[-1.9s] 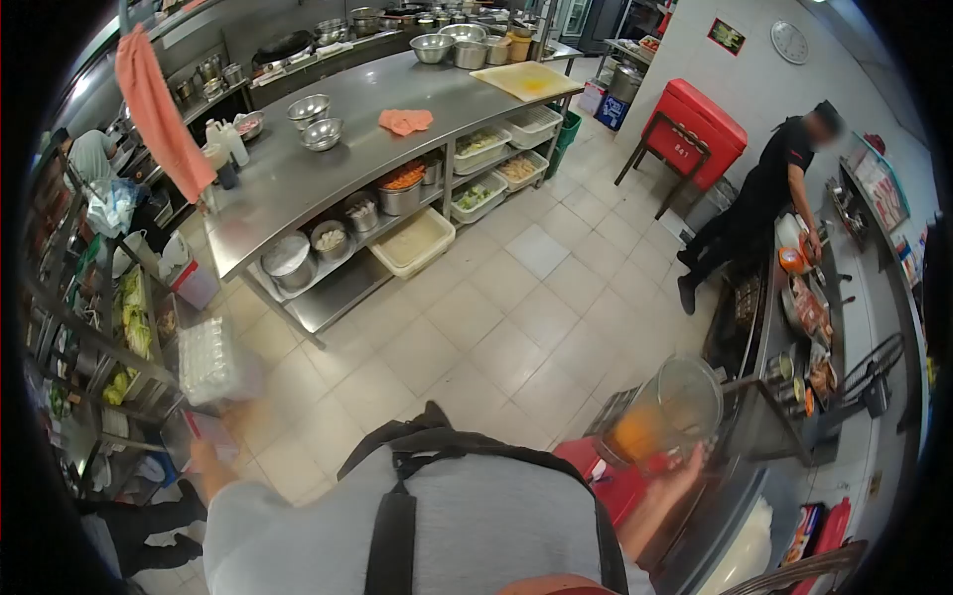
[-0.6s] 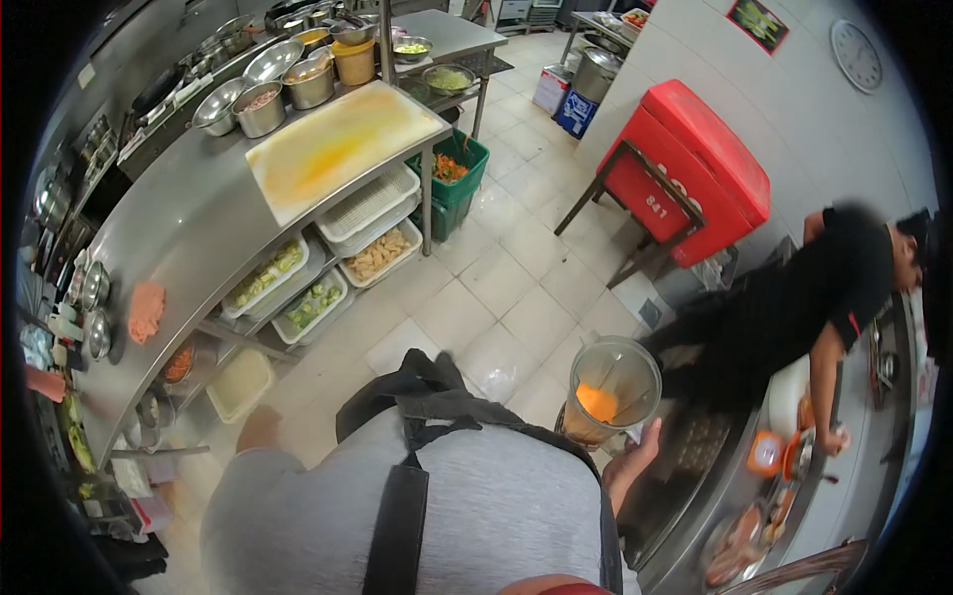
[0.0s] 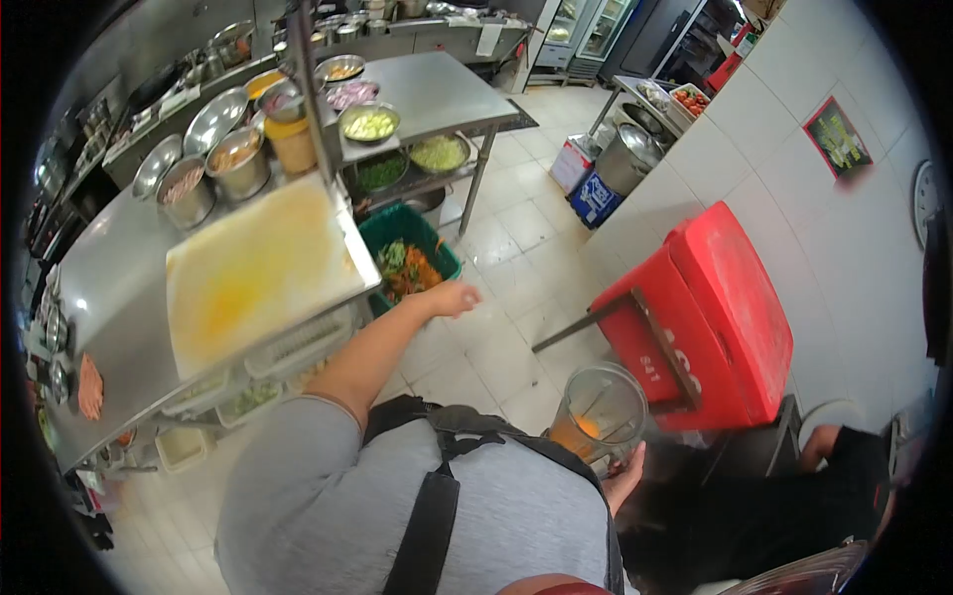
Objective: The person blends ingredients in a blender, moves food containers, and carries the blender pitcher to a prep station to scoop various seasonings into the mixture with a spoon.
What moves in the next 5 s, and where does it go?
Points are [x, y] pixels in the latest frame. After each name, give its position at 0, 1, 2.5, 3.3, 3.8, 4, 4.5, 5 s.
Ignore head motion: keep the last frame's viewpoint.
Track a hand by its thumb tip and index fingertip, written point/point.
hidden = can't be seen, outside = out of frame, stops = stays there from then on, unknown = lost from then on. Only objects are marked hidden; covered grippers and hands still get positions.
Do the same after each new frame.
clear blender pitcher with orange puree: [599, 414] [613, 131] [470, 31] [423, 22] [415, 25] [416, 26] [407, 24] [391, 22]
left hand: [476, 302]/[476, 301] [497, 71]/[496, 69] [410, 23]/[405, 24] [359, 18]/[351, 17] [352, 18]/[350, 17] [351, 14]/[350, 11] [325, 32]/[324, 30] [317, 31]/[318, 27]
right hand: [649, 442]/[634, 445] [644, 131]/[639, 136] [483, 23]/[484, 28] [436, 13]/[435, 18] [431, 12]/[430, 18] [432, 13]/[431, 19] [423, 12]/[421, 19] [406, 5]/[405, 12]

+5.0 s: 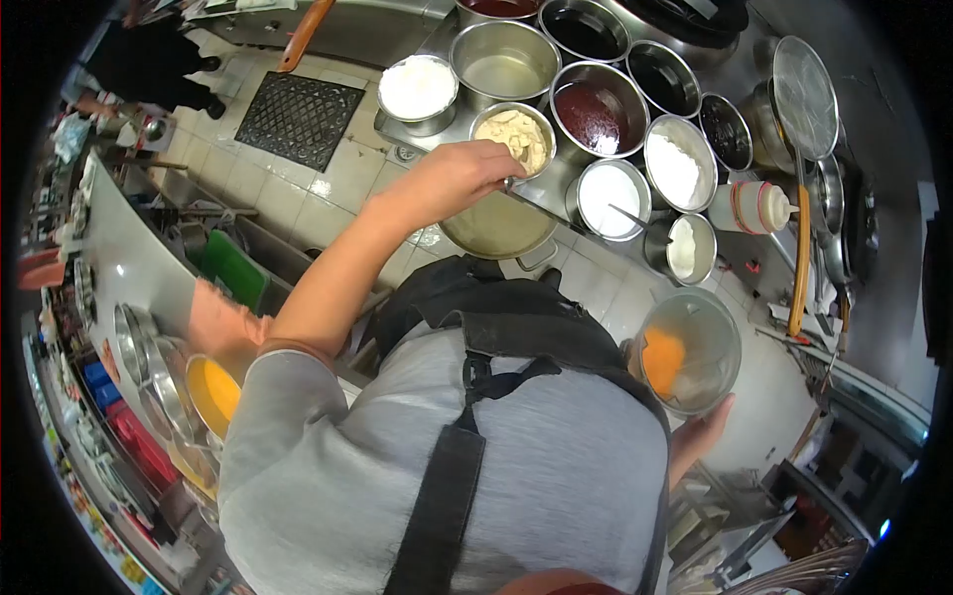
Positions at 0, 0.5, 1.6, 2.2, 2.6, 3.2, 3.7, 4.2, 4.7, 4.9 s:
clear blender pitcher with orange puree: [685, 353] [618, 294] [563, 237] [551, 235] [545, 232] [547, 231] [548, 233] [547, 232] [539, 227] [539, 227]
long metal spoon: [514, 190] [411, 97] [372, 109] [362, 106] [408, 124] [362, 100] [366, 110] [353, 99] [440, 159] [498, 227]
left hand: [499, 183]/[520, 171] [376, 83]/[382, 78] [351, 111]/[358, 108] [322, 114]/[329, 110] [340, 118]/[353, 115] [308, 116]/[318, 104] [336, 107]/[342, 105] [316, 100]/[321, 97] [391, 136]/[403, 137] [472, 216]/[479, 215]
right hand: [737, 396]/[719, 385] [692, 352]/[671, 342] [635, 298]/[612, 304] [619, 290]/[605, 311] [617, 284]/[598, 295] [616, 286]/[594, 293] [614, 285]/[594, 307] [612, 286]/[588, 283] [603, 280]/[582, 293] [604, 276]/[582, 293]

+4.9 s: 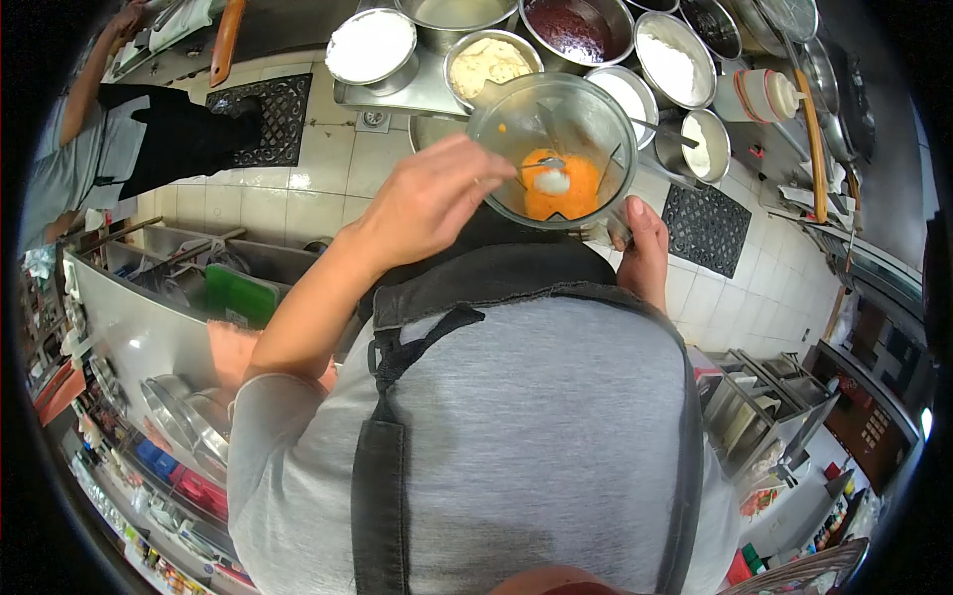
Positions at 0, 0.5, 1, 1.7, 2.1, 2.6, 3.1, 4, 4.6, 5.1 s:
long metal spoon: [514, 167] [301, 77] [317, 86] [312, 81] [361, 74] [535, 168] [412, 72] [431, 69] [543, 172] [450, 68]
left hand: [483, 162]/[490, 158] [280, 80]/[282, 74] [284, 91]/[289, 89] [264, 100]/[270, 95] [285, 79]/[300, 73] [513, 184]/[525, 174] [377, 73]/[381, 69] [377, 59]/[387, 58] [524, 177]/[539, 170] [424, 55]/[431, 58]
right hand: [636, 193]/[616, 215] [638, 198]/[616, 217] [635, 196]/[614, 216] [633, 196]/[611, 216] [627, 195]/[602, 198] [630, 199]/[602, 197] [640, 207]/[614, 211] stops

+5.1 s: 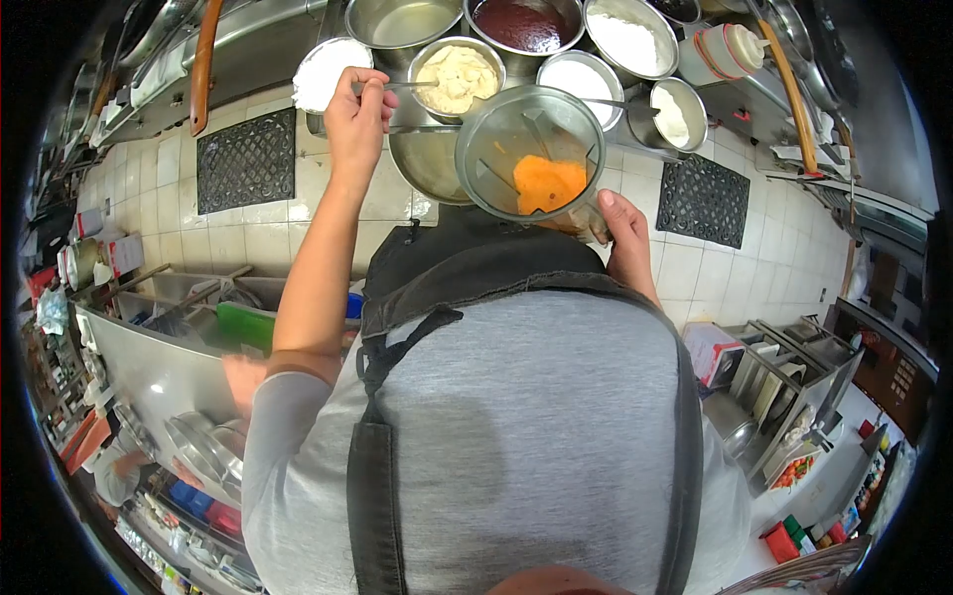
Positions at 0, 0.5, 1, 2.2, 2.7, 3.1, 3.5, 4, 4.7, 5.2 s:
clear blender pitcher with orange puree: [530, 156] [530, 156] [529, 156] [528, 155] [529, 155] [552, 162] [587, 184] [650, 202] [644, 179] [649, 181]
long metal spoon: [405, 83] [390, 83] [490, 139] [391, 74] [450, 107] [530, 143] [429, 65] [456, 77] [493, 96] [493, 96]
long metal spoon: [619, 104] [619, 104] [619, 104] [619, 104] [619, 104] [619, 104] [619, 104] [619, 104] [601, 73] [553, 99]
left hand: [378, 76]/[386, 77] [343, 76]/[353, 76] [462, 125]/[471, 123] [351, 63]/[360, 65] [409, 84]/[419, 86] [482, 143]/[498, 135] [407, 76]/[413, 65] [522, 92]/[526, 70] [617, 77]/[610, 72] [541, 112]/[544, 104]
right hand: [607, 189]/[581, 196] [605, 191]/[582, 199] [604, 188]/[579, 194] [604, 190]/[581, 197] [605, 186]/[580, 190] [620, 200]/[595, 211] [656, 224]/[629, 226] [707, 247]/[686, 257] [704, 203]/[680, 203] [703, 203]/[681, 206]

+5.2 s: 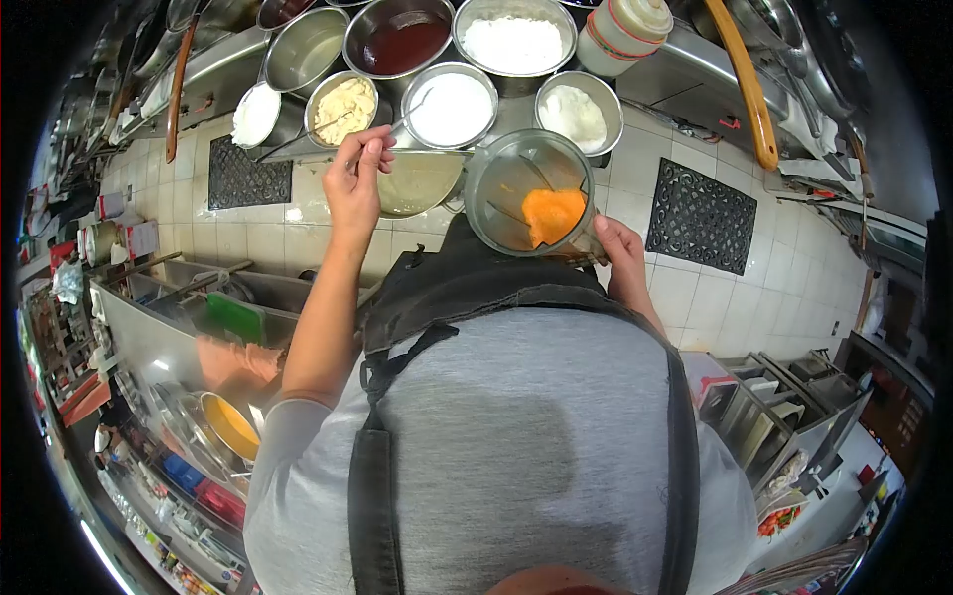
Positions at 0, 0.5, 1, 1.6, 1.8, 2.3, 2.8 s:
clear blender pitcher with orange puree: [530, 193] [514, 194] [509, 194] stops
long metal spoon: [402, 119] [386, 126] [393, 128] [402, 121] [400, 119] [381, 118] [423, 160]
left hand: [377, 136]/[387, 126] [352, 129]/[370, 122] [340, 131]/[363, 124] [369, 138]/[383, 126] [377, 125]/[389, 118] [342, 123]/[356, 117] [378, 151]/[393, 148]
right hand: [599, 215]/[580, 221] [582, 213]/[564, 220] [576, 210]/[559, 220] stops

